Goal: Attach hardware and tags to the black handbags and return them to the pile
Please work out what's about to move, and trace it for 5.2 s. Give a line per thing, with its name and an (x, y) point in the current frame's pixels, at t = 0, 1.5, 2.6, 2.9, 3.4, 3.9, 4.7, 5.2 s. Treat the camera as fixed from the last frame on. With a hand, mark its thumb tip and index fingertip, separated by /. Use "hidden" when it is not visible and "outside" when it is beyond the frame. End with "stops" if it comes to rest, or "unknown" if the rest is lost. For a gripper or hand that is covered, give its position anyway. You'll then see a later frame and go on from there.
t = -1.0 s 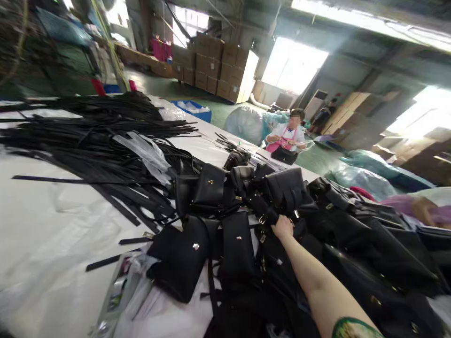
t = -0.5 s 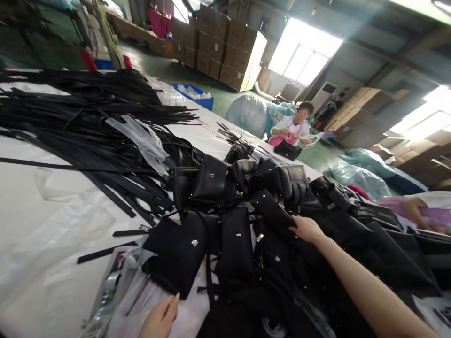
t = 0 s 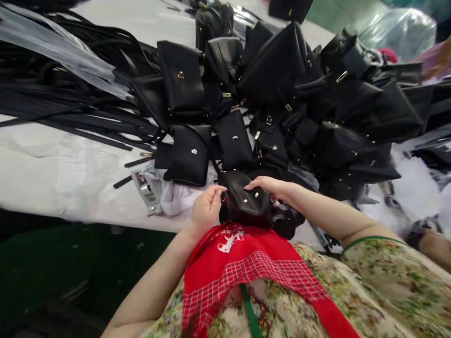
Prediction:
black handbag with gold clasp: (245, 197) (235, 198) (236, 200) stops
left hand: (220, 191)/(225, 191) (251, 225)/(253, 222) (252, 231)/(257, 230) (253, 229)/(254, 229) (251, 231)/(252, 229) (241, 225)/(243, 228) (238, 233)/(235, 238) (229, 224)/(226, 231)
right hand: (245, 190)/(249, 195) (240, 209)/(246, 218) (241, 212)/(249, 218) (242, 212)/(251, 217) (242, 211)/(251, 216) (243, 212)/(250, 218) (241, 212)/(244, 218) (244, 211)/(246, 217)

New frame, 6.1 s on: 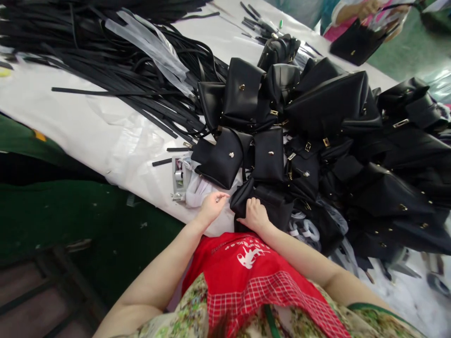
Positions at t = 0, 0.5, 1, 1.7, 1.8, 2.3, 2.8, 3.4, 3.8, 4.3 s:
black handbag with gold clasp: (262, 206) (256, 208) (262, 213) (262, 210) (257, 205) (251, 207) (254, 212) (263, 225) (256, 226) (256, 223)
left hand: (225, 197)/(229, 197) (248, 206)/(248, 198) (259, 214)/(259, 215) (241, 210)/(239, 217) (230, 199)/(228, 208) (222, 201)/(222, 199) (242, 203)/(239, 207) (249, 206)/(250, 208) (268, 219)/(261, 219) (263, 223)/(262, 225)
right hand: (239, 217)/(248, 205) (260, 206)/(264, 212) (262, 219)/(263, 223) (262, 221)/(268, 225) (253, 224)/(260, 225) (282, 202)/(285, 207) (280, 197)/(276, 194) (284, 220)/(275, 221) (293, 221)/(286, 219) (266, 221)/(262, 229)

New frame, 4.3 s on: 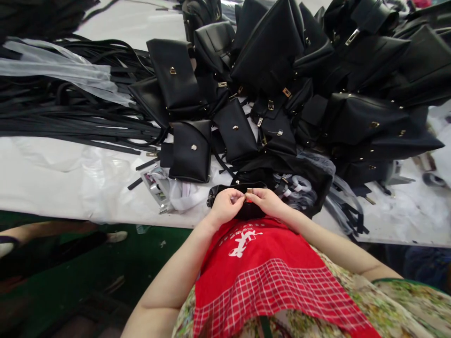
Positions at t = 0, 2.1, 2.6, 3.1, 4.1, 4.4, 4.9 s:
black handbag with gold clasp: (238, 201) (239, 201) (239, 201) (240, 201) (236, 200) (238, 181) (237, 174)
left hand: (244, 198)/(245, 199) (246, 201)/(245, 207) (242, 208)/(241, 213) (222, 209)/(221, 212) (176, 179)/(182, 187) (180, 194)/(180, 189) (183, 206)/(186, 199)
right hand: (246, 195)/(246, 203) (250, 204)/(247, 208) (244, 206)/(247, 214) (247, 205)/(252, 214) (248, 218)/(249, 211) (258, 162)/(260, 155) (247, 159)/(258, 144)

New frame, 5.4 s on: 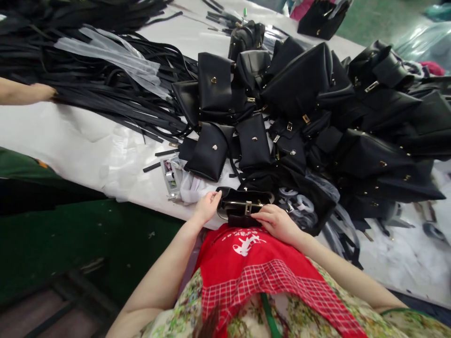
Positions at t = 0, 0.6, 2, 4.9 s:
black handbag with gold clasp: (245, 207) (239, 207) (235, 194) hidden
left hand: (219, 194)/(219, 197) (213, 203)/(212, 192) (212, 197)/(213, 188) unknown
right hand: (260, 220)/(252, 219) (217, 205)/(216, 199) (217, 189)/(217, 190) unknown

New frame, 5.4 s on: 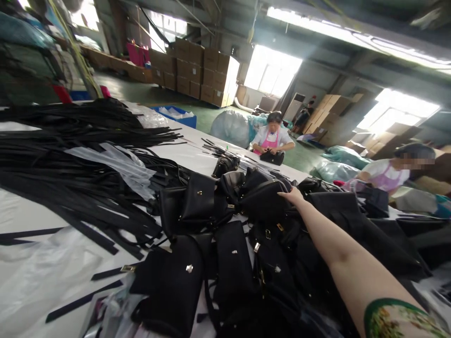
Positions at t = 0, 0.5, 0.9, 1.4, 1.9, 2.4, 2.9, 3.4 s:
black handbag with gold clasp: (266, 200) (263, 228) outside outside outside outside outside outside
right hand: (277, 191)/(286, 186) (281, 245)/(282, 245) outside outside outside outside outside outside

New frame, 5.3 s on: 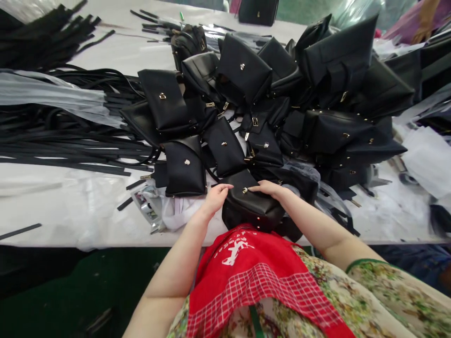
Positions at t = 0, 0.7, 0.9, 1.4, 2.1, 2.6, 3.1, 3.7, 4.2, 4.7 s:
black handbag with gold clasp: (252, 199) (251, 198) (250, 198) (248, 188) (240, 189) (272, 188) (257, 204) (251, 199) stops
right hand: (249, 188)/(254, 188) (252, 187)/(253, 186) (250, 190)/(255, 190) (243, 209)/(239, 205) (256, 199)/(256, 190) (277, 185)/(293, 197) (238, 184)/(232, 187) (233, 200)/(230, 196) (232, 188)/(232, 193) (228, 194)/(226, 194)

